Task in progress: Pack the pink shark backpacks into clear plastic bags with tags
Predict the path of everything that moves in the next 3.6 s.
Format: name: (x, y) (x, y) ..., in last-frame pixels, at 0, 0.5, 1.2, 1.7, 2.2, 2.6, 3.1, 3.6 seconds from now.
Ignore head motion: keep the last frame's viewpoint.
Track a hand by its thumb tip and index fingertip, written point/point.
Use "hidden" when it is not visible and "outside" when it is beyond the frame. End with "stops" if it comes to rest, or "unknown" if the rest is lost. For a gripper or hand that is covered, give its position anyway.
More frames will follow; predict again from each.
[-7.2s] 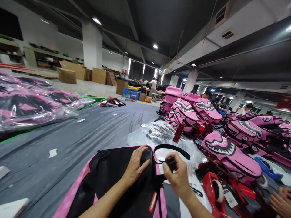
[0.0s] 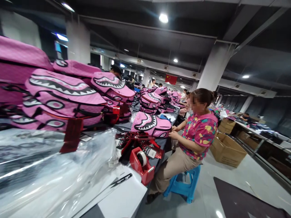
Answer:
clear plastic bag: hidden hidden (40, 175) (55, 170) (3, 196) outside outside outside

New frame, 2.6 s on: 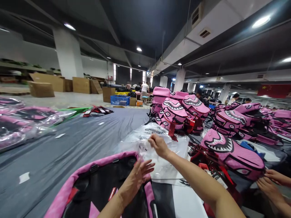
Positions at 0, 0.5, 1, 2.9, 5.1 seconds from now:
clear plastic bag: (152, 151) (135, 179) (132, 185) (134, 153) hidden
left hand: (141, 160)/(151, 162) (122, 208)/(125, 210) outside unknown
right hand: (149, 141)/(149, 144) (139, 217)/(142, 214) (137, 200)/(141, 205) (172, 130)/(175, 137) unknown

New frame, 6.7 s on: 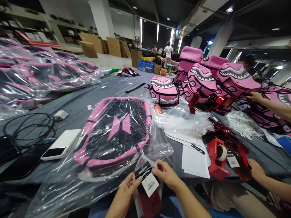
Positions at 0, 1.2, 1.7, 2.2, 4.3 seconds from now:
pink and black shark backpack: (118, 131) (118, 131) (118, 131) (121, 130) (126, 127)
clear plastic bag: (111, 148) (118, 143) (124, 133) (122, 140) (130, 144)
left hand: (142, 177)/(142, 176) (155, 182)/(160, 181) (152, 133)/(155, 128) (157, 149)/(158, 140) (74, 204)/(82, 201)
right hand: (152, 170)/(156, 170) (160, 161)/(157, 154) (171, 133)/(165, 133) (176, 156)/(175, 157) (178, 149)/(183, 156)

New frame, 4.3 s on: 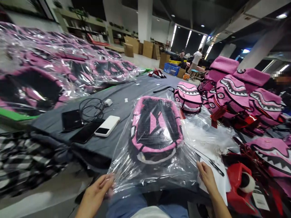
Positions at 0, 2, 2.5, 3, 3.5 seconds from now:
clear plastic bag: (156, 142) (154, 134) stops
left hand: (114, 178)/(114, 177) (111, 151)/(112, 156) (157, 160)/(153, 153) (152, 154)/(151, 155) (157, 152)/(150, 155)
right hand: (197, 161)/(200, 170) (199, 149)/(195, 154) (199, 148)/(195, 153) (200, 149)/(195, 153) (195, 146)/(193, 152)

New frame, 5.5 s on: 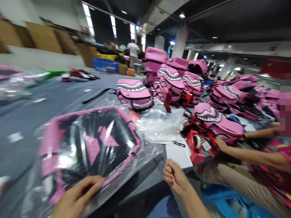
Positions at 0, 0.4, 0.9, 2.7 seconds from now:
left hand: (102, 182)/(101, 185) (104, 178)/(103, 184) (103, 178)/(104, 184) (63, 208)/(65, 208)
right hand: (166, 157)/(169, 164) (119, 169)/(125, 164) (122, 172)/(123, 161) (195, 159)/(200, 166)

